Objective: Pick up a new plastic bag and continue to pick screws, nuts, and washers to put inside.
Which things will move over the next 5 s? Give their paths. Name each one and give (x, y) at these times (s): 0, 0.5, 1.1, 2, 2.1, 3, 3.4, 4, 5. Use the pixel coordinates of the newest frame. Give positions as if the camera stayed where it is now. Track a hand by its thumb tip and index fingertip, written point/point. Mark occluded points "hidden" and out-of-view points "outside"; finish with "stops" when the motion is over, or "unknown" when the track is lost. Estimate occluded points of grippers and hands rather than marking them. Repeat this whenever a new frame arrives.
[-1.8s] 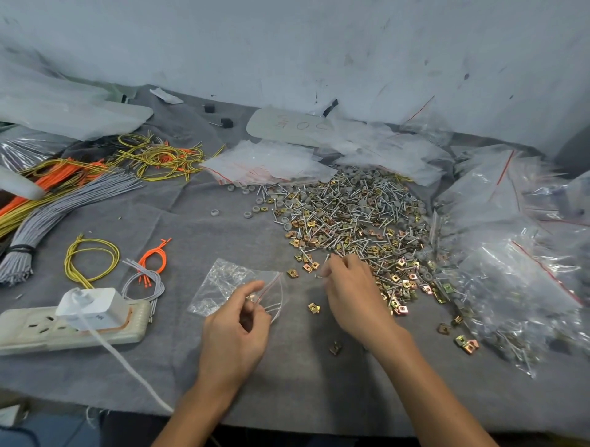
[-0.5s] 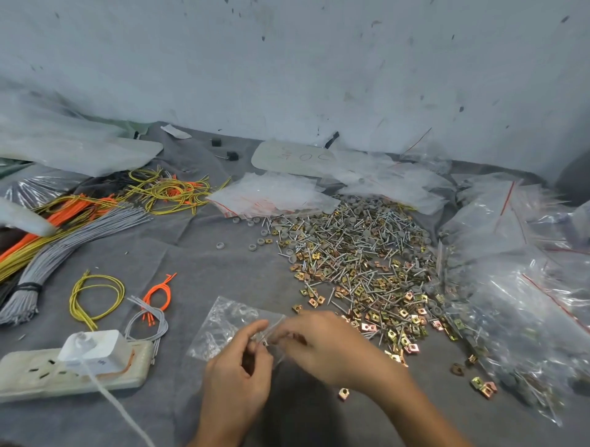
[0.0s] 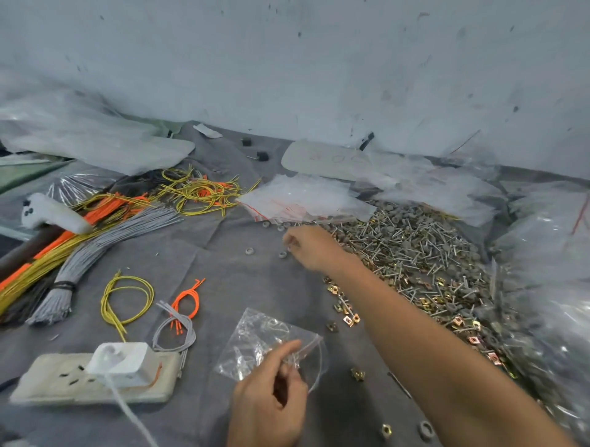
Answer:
thick gray washer: (426, 429) (426, 429) (426, 429) (426, 429) (426, 429) (419, 425) (318, 369) hidden hidden
small gray washer: (283, 254) (283, 254) (301, 272) hidden hidden hidden hidden hidden hidden
left hand: (295, 370)/(305, 346) (293, 374)/(306, 347) (291, 369)/(301, 343) (290, 361)/(295, 342) (289, 357)/(295, 342) (296, 359)/(300, 344) (293, 359)/(301, 347) (297, 368)/(300, 344) (294, 367)/(306, 352)
right hand: (295, 246)/(286, 244) (295, 250)/(287, 247) (304, 275)/(302, 273) (305, 365)/(294, 353) (306, 370)/(296, 355) (410, 431)/(415, 426) (316, 371)/(318, 355) (345, 287)/(343, 290) (323, 257)/(324, 255)

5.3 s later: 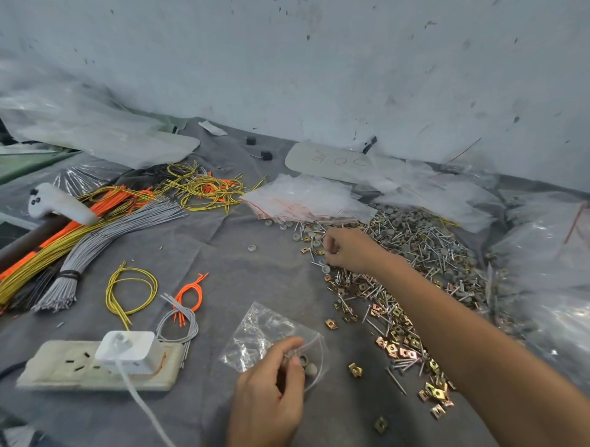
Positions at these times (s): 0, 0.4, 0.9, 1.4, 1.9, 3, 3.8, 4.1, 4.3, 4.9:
clear zip bag with hardware: (271, 344) (272, 341) (265, 342) (264, 341) (273, 344) (264, 341) (301, 358) (325, 365) (362, 370) outside
left hand: (296, 361)/(308, 348) (295, 358)/(304, 341) (295, 355)/(301, 339) (292, 357)/(298, 339) (293, 357)/(301, 340) (293, 354)/(299, 338) (289, 406)/(289, 396) (302, 371)/(304, 358) (336, 357)/(335, 351) (449, 407)/(459, 406)
right hand: (329, 257)/(327, 252) (335, 270)/(329, 262) (312, 368)/(300, 353) (308, 361)/(301, 346) (328, 260)/(327, 265) (311, 353)/(313, 354) (333, 338)/(319, 332) (357, 327)/(342, 319) (393, 318)/(377, 308) (535, 446)/(489, 366)

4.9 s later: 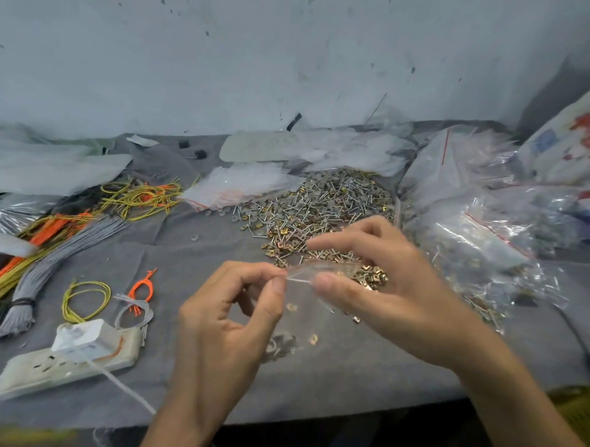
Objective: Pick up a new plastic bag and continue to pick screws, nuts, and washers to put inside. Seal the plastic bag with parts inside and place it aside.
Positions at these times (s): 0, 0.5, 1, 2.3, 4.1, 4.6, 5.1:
clear zip bag with hardware: (300, 313) (317, 323) (313, 332) (353, 346) hidden hidden hidden
left hand: (279, 280)/(286, 278) (297, 297)/(304, 290) (298, 299)/(306, 300) (351, 327)/(348, 321) unknown
right hand: (317, 281)/(308, 250) (306, 292)/(311, 291) (322, 297)/(324, 298) (361, 328)/(351, 312) unknown

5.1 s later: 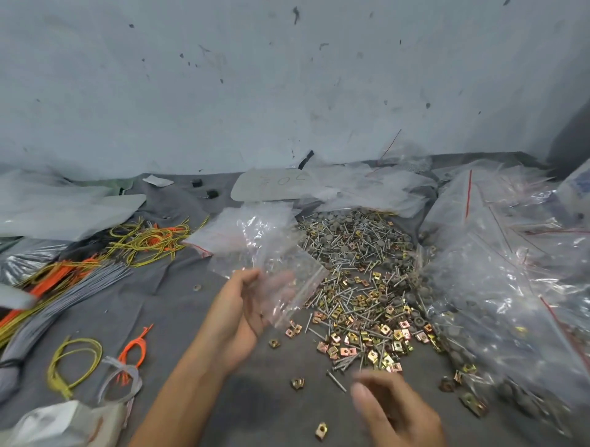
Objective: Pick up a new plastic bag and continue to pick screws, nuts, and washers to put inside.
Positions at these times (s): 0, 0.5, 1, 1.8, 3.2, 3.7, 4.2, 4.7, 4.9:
clear zip bag with red strip: hidden (255, 389) (248, 390) (265, 394) (202, 424) (207, 376) (227, 369) stops
brass clip nut: (321, 430) (321, 430) (321, 430) (321, 430) (321, 430) (321, 430) (318, 433) (275, 400) hidden

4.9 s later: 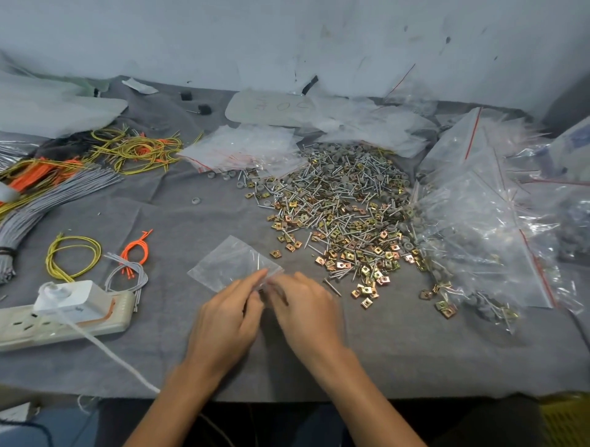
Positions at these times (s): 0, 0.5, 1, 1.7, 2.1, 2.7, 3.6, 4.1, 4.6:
brass clip nut: hidden hidden hidden hidden (356, 294) (357, 293) (358, 292) (314, 285) hidden
right hand: (267, 286)/(266, 281) (364, 309)/(373, 306) (362, 299)/(359, 304) (317, 289)/(315, 287) (363, 297)/(355, 285) (324, 288)/(324, 279) (353, 294)/(349, 289) (315, 292)/(310, 285) (264, 291)/(266, 285)

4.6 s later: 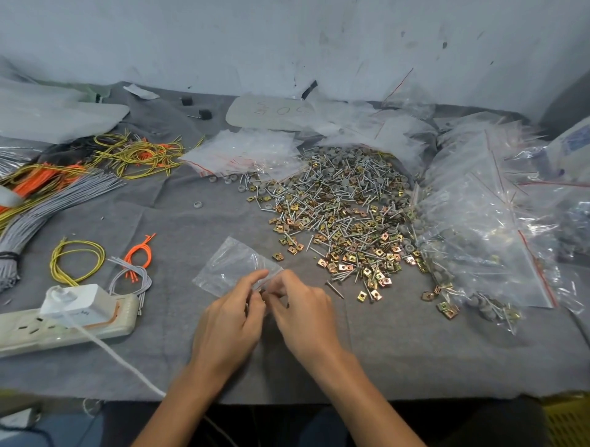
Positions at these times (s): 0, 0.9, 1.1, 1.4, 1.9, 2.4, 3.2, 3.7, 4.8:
silver screw: (335, 289) (335, 289) (335, 289) (335, 289) (334, 288) (301, 291) hidden hidden hidden
silver screw: hidden hidden hidden hidden hidden hidden (338, 280) (321, 278) hidden
left hand: (257, 294)/(264, 268) (257, 294)/(266, 269) (258, 294)/(266, 269) (255, 294)/(262, 267) (263, 293)/(265, 266) (277, 296)/(276, 268) (268, 293)/(273, 271) (267, 292)/(270, 270) (268, 293)/(271, 274)
right hand: (267, 294)/(269, 288) (296, 294)/(301, 292) (273, 297)/(282, 297) (262, 289)/(260, 283) (341, 279)/(343, 283) (310, 294)/(317, 299) (347, 280)/(338, 278) (319, 282)/(321, 283) (299, 302)/(306, 307)

